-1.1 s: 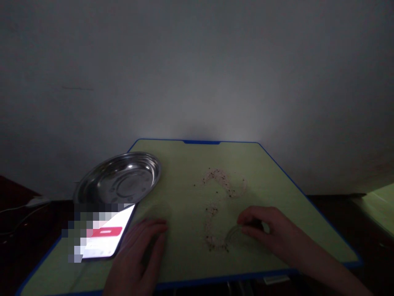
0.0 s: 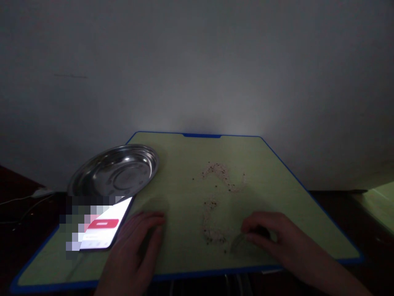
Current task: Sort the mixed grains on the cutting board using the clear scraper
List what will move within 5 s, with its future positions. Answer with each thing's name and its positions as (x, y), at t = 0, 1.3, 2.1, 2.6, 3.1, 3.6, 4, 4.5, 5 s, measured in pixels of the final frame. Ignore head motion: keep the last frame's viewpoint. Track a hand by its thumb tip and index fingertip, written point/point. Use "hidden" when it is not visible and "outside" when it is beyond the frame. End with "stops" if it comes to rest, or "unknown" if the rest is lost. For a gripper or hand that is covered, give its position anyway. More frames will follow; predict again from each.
clear plastic protractor scraper: (250, 245) (228, 240) (211, 237) (214, 257) (223, 243) (218, 240) (220, 223) (226, 237) (227, 232)
right hand: (246, 232)/(243, 239) (229, 229)/(224, 235) (211, 227)/(206, 231) (213, 246)/(208, 252) (226, 232)/(222, 237) (218, 229)/(213, 233) (222, 213)/(217, 215) (226, 225)/(222, 231) (229, 222)/(224, 226)

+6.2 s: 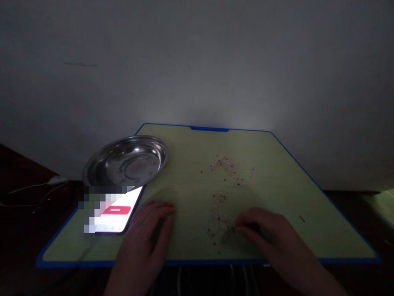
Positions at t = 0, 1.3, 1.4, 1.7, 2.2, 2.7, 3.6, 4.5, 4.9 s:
clear plastic protractor scraper: (239, 238) (226, 242) (226, 245) (227, 247) (232, 234) (225, 230) (235, 241) (232, 248) (227, 241)
right hand: (240, 227)/(233, 232) (224, 231)/(219, 235) (225, 232)/(220, 236) (226, 235)/(221, 240) (235, 223)/(229, 227) (227, 217)/(222, 221) (236, 228)/(230, 234) (234, 233)/(228, 239) (230, 228)/(223, 233)

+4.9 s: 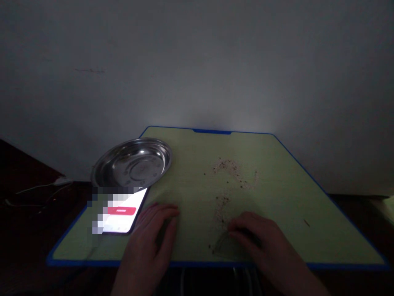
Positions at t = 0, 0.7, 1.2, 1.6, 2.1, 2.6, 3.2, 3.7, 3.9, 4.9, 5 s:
clear plastic protractor scraper: (231, 243) (229, 248) (229, 241) (224, 238) (225, 244) (217, 242) (230, 233) (231, 245) (231, 242) (228, 247) (227, 248)
right hand: (234, 230)/(227, 236) (234, 234)/(227, 240) (230, 228)/(223, 233) (224, 225)/(217, 230) (224, 231)/(220, 237) (216, 231)/(211, 238) (230, 221)/(225, 225) (232, 230)/(225, 237) (232, 229)/(225, 234) (228, 233)/(221, 239) (228, 233)/(220, 239)

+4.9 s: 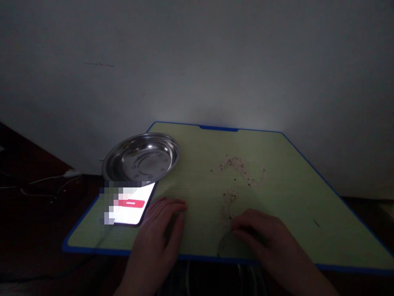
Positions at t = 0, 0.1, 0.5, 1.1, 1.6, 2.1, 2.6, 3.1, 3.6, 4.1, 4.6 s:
clear plastic protractor scraper: (235, 243) (235, 244) (256, 229) (217, 229) (208, 225) (232, 195) (227, 212) (251, 210) (266, 231) (267, 225) (271, 231)
small pile of mixed grains: (229, 207) (229, 207) (230, 209) (231, 199) (231, 202) (231, 204) (234, 207) (238, 209) (237, 205) stops
right hand: (236, 229)/(228, 235) (235, 230)/(227, 235) (257, 220)/(252, 223) (222, 225)/(209, 225) (211, 220)/(200, 219) (233, 185)/(227, 183) (226, 201)/(220, 200) (253, 196)/(247, 193) (262, 218)/(257, 225) (261, 212)/(255, 217) (266, 219)/(260, 225)

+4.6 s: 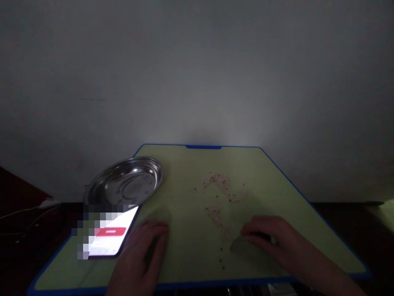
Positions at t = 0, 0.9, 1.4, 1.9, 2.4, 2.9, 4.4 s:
clear plastic protractor scraper: (251, 247) (240, 260) (242, 250) (232, 263) (240, 257) (238, 247) (210, 261)
right hand: (245, 236)/(241, 243) (236, 249)/(232, 255) (238, 237)/(233, 244) (227, 250)/(222, 257) (238, 243)/(233, 249) (235, 233)/(230, 239) (207, 247)/(201, 255)

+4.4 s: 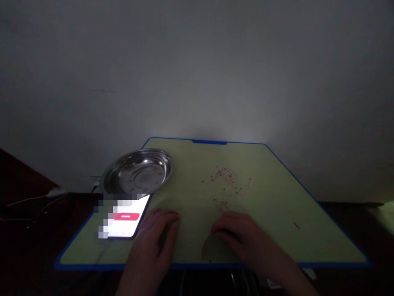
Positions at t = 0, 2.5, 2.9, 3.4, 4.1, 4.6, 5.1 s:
clear plastic protractor scraper: (219, 246) (234, 200) (232, 208) (238, 207) (242, 229) (250, 226) (251, 221)
right hand: (216, 233)/(210, 240) (231, 191)/(227, 194) (230, 198)/(227, 203) (233, 196)/(231, 201) (238, 217)/(237, 223) (246, 213)/(242, 220) (246, 209)/(242, 214)

